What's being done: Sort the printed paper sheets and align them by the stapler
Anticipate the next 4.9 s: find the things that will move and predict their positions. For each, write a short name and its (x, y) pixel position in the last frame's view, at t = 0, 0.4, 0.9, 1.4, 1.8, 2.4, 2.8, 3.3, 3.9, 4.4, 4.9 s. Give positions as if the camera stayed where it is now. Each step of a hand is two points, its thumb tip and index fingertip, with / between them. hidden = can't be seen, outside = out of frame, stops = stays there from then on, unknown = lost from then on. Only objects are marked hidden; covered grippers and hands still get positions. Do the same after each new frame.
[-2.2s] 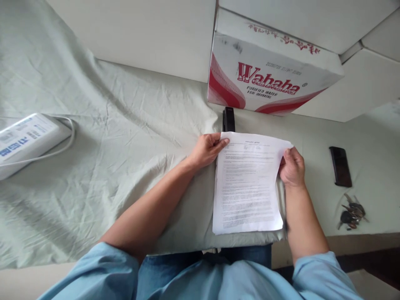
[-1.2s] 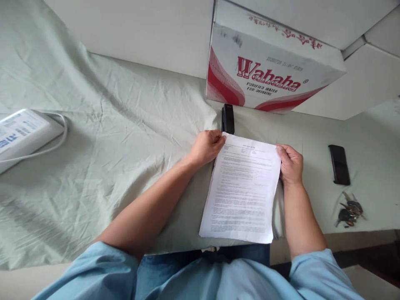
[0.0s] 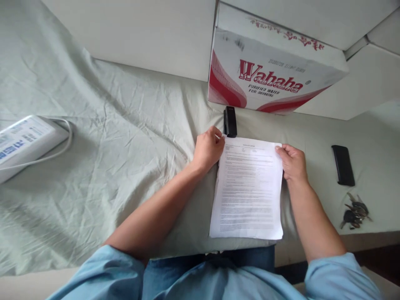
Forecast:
stack of printed paper sheets: (248, 187) (260, 192) (257, 183) (253, 185) (253, 179) (248, 168) (253, 171) (252, 171) (256, 168) (252, 170) (250, 171)
left hand: (220, 138)/(222, 139) (217, 142)/(224, 139) (211, 136)/(225, 124) (217, 140)/(233, 130) (226, 126)/(224, 144) (227, 129)/(223, 135) (228, 135)/(228, 140) (231, 134)/(232, 140) (231, 135)/(226, 146) (229, 135)/(224, 147) (229, 133)/(223, 146)
right hand: (272, 146)/(275, 150) (267, 142)/(273, 146) (273, 139)/(277, 142) (273, 144)/(273, 146) (285, 144)/(284, 146) (287, 146)/(290, 147) (290, 147)/(290, 154) (289, 146)/(290, 155) (297, 145)/(298, 148) (292, 147)/(294, 151) (289, 147)/(291, 151)

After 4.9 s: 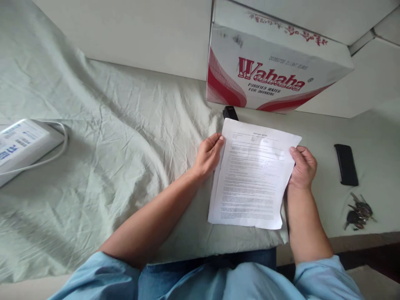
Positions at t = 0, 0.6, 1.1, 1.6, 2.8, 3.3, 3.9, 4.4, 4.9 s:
stack of printed paper sheets: (251, 172) (250, 174) (249, 174) (248, 169) (251, 193) (253, 191) (255, 185) (255, 188) (257, 184)
left hand: (229, 134)/(223, 148) (231, 135)/(224, 150) (230, 137)/(222, 150) (231, 133)/(226, 145) (235, 141)/(232, 149) (227, 141)/(227, 138) (235, 144)/(229, 151) (226, 142)/(225, 147) (223, 141)/(225, 139)
right hand: (291, 147)/(293, 152) (288, 148)/(289, 152) (287, 148)/(288, 152) (291, 146)/(292, 139) (287, 147)/(284, 155) (283, 147)/(280, 153) (291, 145)/(287, 153) (281, 144)/(279, 150) (276, 139)/(276, 146)

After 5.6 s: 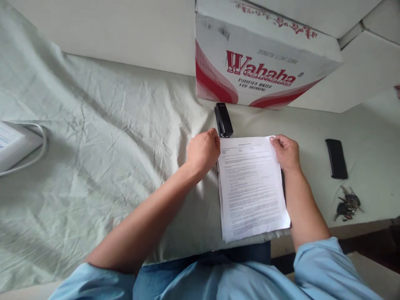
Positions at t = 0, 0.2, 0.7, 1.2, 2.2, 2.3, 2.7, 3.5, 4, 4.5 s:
stack of printed paper sheets: (251, 186) (253, 185) (248, 184) (248, 183) (254, 193) (254, 192) (254, 195) (250, 191) (253, 189) (255, 187)
left hand: (215, 139)/(218, 143) (219, 137)/(223, 137) (214, 135)/(220, 135) (216, 137)/(234, 124) (224, 148)/(223, 144) (222, 151)/(224, 142) (225, 155)/(224, 147) (224, 147)/(218, 151) (222, 149)/(219, 150) (215, 151)/(222, 146)
right hand: (270, 138)/(270, 145) (271, 137)/(271, 144) (271, 138)/(269, 144) (271, 137)/(270, 143) (273, 144)/(272, 148) (274, 145)/(273, 149) (282, 148)/(280, 151) (271, 142)/(272, 147) (274, 144)/(275, 145) (279, 142)/(280, 143)

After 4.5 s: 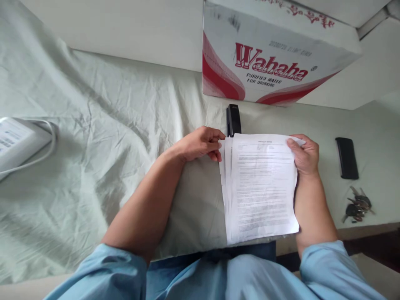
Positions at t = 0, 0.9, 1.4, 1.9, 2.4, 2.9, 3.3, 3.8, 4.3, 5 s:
left hand: (220, 149)/(227, 144) (222, 147)/(224, 148) (222, 146)/(224, 149) (223, 146)/(226, 149) (222, 146)/(228, 150) (220, 152)/(231, 150) (223, 145)/(228, 148) (222, 144)/(227, 148) (222, 144)/(226, 149) (219, 145)/(222, 137)
right hand: (286, 140)/(287, 141) (280, 141)/(281, 143) (282, 139)/(283, 140) (288, 139)/(289, 141) (276, 140)/(277, 142) (275, 140)/(276, 143) (273, 140)/(274, 142) (276, 141)/(281, 126) (278, 144)/(279, 147) (274, 140)/(286, 152)

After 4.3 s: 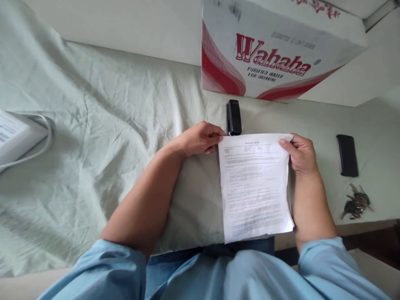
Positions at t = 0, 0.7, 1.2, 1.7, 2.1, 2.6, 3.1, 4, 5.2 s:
stack of printed paper sheets: (255, 185) (255, 185) (257, 185) (257, 184) (258, 185) (256, 185) (258, 177) (255, 172) (255, 170)
left hand: (221, 141)/(226, 146) (218, 141)/(222, 133) (222, 138)/(224, 140) (223, 137)/(224, 140) (221, 137)/(226, 138) (219, 136)/(226, 136) (228, 136)/(226, 133) (228, 154)/(227, 157) (228, 161)/(226, 165)
right hand: (278, 141)/(279, 144) (274, 136)/(286, 149) (274, 138)/(286, 150) (276, 136)/(279, 146) (279, 137)/(281, 147) (276, 137)/(281, 147) (287, 131)/(281, 137) (289, 129)/(284, 138) (285, 130)/(281, 139)

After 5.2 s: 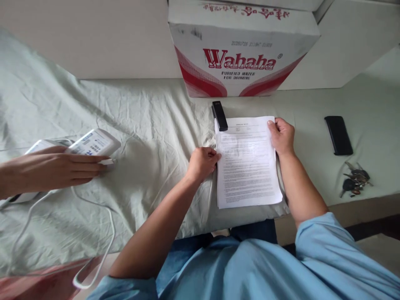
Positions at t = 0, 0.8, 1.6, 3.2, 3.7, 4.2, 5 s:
stack of printed paper sheets: (247, 161) (247, 162) (251, 166) (256, 175) (261, 162) (244, 152) (237, 160)
left hand: (220, 155)/(218, 159) (206, 125)/(211, 125) (221, 131)/(226, 124) (217, 124)/(216, 144) (218, 124)/(218, 145) (228, 139)/(217, 145) (212, 123)/(221, 136)
right hand: (268, 120)/(269, 129) (268, 120)/(268, 128) (266, 123)/(266, 129) (274, 133)/(273, 136) (296, 125)/(289, 129) (277, 118)/(270, 119) (266, 135)/(268, 132)

